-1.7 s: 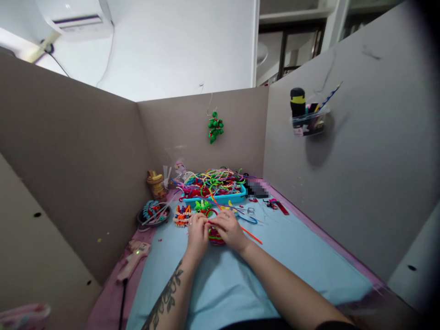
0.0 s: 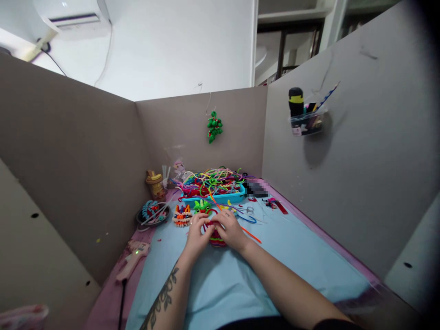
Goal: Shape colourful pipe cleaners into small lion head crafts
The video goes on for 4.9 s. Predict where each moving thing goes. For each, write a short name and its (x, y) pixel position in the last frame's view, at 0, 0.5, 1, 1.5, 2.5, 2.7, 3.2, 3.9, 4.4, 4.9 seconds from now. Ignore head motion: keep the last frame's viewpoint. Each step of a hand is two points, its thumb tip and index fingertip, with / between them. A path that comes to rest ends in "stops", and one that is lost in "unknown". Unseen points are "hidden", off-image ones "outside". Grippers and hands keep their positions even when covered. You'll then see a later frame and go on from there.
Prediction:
magenta pipe cleaner lion head frame with stripes: (216, 235) (216, 236) (217, 236) (219, 221) (207, 215) (207, 216) (208, 217) (211, 219) (209, 220) (208, 222)
left hand: (212, 226)/(212, 225) (210, 225)/(211, 227) (213, 225)/(214, 227) (206, 218)/(204, 215) (208, 221)/(198, 208) (207, 223)/(199, 208) (209, 225)/(201, 207) (208, 227)/(205, 210) (206, 219)/(199, 210) (206, 222)/(203, 214)
right hand: (216, 223)/(210, 222) (217, 225)/(209, 223) (216, 220)/(214, 224) (228, 205)/(227, 211) (224, 208)/(219, 212) (219, 213)/(220, 219) (220, 209)/(218, 214) (221, 212)/(223, 218) (218, 214)/(220, 219) (217, 215)/(220, 221)

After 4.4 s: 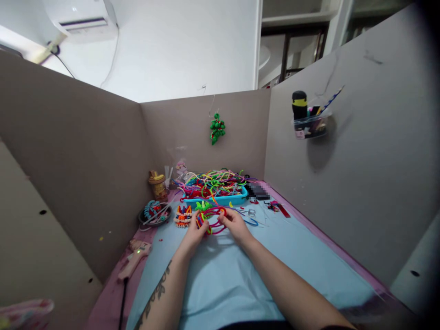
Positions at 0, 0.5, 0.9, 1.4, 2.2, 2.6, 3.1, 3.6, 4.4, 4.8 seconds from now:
left hand: (208, 220)/(201, 211) (208, 223)/(205, 215) (206, 218)/(204, 218) (207, 219)/(206, 222) (211, 227)/(213, 222) (211, 230)/(213, 230) (210, 233)/(212, 234) (209, 220)/(205, 212) (210, 224)/(201, 210) (209, 233)/(212, 219)
right hand: (220, 215)/(222, 220) (219, 216)/(221, 222) (218, 224)/(212, 219) (213, 231)/(209, 235) (218, 227)/(215, 228) (218, 227)/(215, 230) (219, 229)/(216, 232) (222, 220)/(219, 223) (222, 213)/(221, 219) (221, 215)/(219, 224)

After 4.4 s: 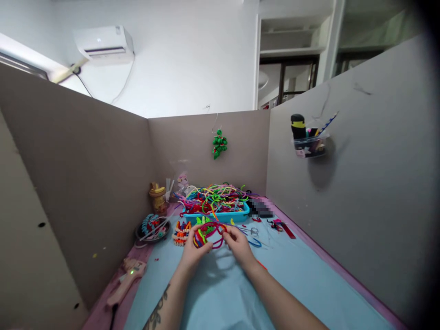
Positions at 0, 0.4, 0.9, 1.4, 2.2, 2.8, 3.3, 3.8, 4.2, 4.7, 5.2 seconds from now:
magenta pipe cleaner lion head frame with stripes: (208, 236) (217, 243) (219, 244) (219, 242) (215, 239) (219, 232) (208, 235) (215, 238) (215, 233) (211, 237) (211, 234)
long orange pipe cleaner: (216, 218) (216, 218) (216, 218) (216, 218) (216, 218) (220, 223) (223, 227) (220, 224) stops
left hand: (211, 242)/(202, 226) (209, 254)/(214, 237) (210, 258)/(218, 242) (212, 256)/(216, 238) (209, 251)/(211, 233) (207, 239)/(204, 225) (207, 239)/(203, 226) (208, 244)/(206, 225) (214, 244)/(208, 228) stops
right hand: (224, 231)/(223, 237) (223, 233)/(220, 244) (224, 236)/(224, 236) (226, 230)/(228, 237) (225, 231)/(219, 235) (231, 226)/(228, 228) (226, 230)/(226, 228) (224, 240)/(220, 239) (218, 244)/(219, 245) (219, 237)/(217, 238) (218, 239)/(219, 236)

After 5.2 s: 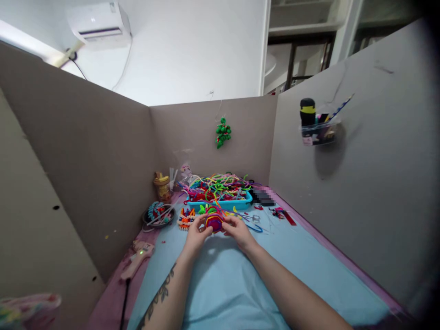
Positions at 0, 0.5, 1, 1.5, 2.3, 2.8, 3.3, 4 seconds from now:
magenta pipe cleaner lion head frame with stripes: (214, 220) (214, 220) (191, 213) (196, 212) (206, 216) (187, 216) (186, 216) (168, 218)
long orange pipe cleaner: (220, 207) (220, 207) (220, 207) (225, 217) (226, 219) (227, 207) (214, 188) (199, 182)
left hand: (214, 227)/(209, 215) (215, 225)/(207, 212) (188, 216)/(186, 216) (197, 218)/(185, 209) (209, 226)/(195, 211) (187, 216)/(183, 217) (185, 217)/(180, 219) (164, 221)/(166, 221)
right hand: (221, 224)/(222, 222) (217, 238)/(214, 230) (240, 219)/(240, 223) (225, 212)/(225, 208) (240, 230)/(241, 230) (249, 217)/(244, 214) (230, 193)/(228, 192) (191, 195)/(189, 194)

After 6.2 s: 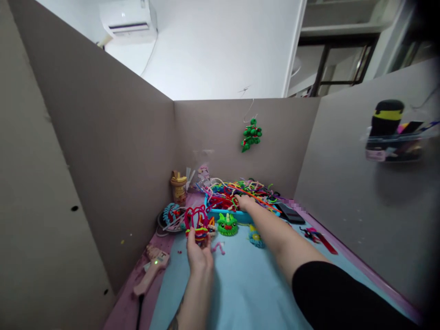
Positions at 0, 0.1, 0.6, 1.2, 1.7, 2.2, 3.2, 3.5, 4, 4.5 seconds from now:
magenta pipe cleaner lion head frame with stripes: (197, 225) (200, 225) (241, 238) (242, 258) stops
tangled bunch of colourful pipe cleaners: (228, 196) (228, 196) (228, 190) (226, 183) (223, 179) (213, 162) (203, 143) (197, 142) (188, 141) (180, 129)
pink pipe cleaner: hidden hidden hidden hidden hidden hidden hidden hidden (206, 120) (210, 103)
left hand: (194, 229)/(196, 231) (195, 229)/(197, 231) (239, 242)/(230, 231) (240, 201)/(236, 199) (224, 179)/(222, 179) (216, 161)/(212, 159) (202, 139)/(202, 138) unknown
right hand: (237, 209)/(234, 197) (240, 209)/(235, 196) (241, 191)/(239, 183) (235, 192)/(236, 180) (245, 184)/(246, 189) (251, 185)/(244, 183) (253, 188)/(248, 189) (233, 172)/(234, 157) (239, 184)/(237, 186) (233, 180)/(230, 174)

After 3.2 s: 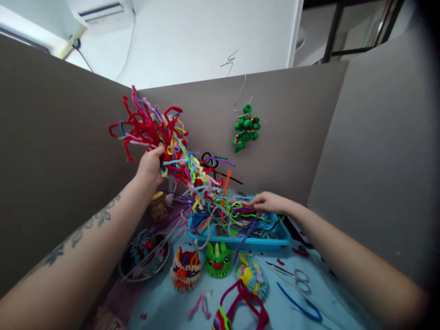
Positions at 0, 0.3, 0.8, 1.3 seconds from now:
tangled bunch of colourful pipe cleaners: (172, 151) (163, 150) (150, 149) (129, 135)
pink pipe cleaner: hidden hidden (173, 116) (168, 88)
right hand: (251, 206)/(245, 205) (218, 192)/(221, 165) (233, 197)/(232, 199) (223, 196)/(220, 185)

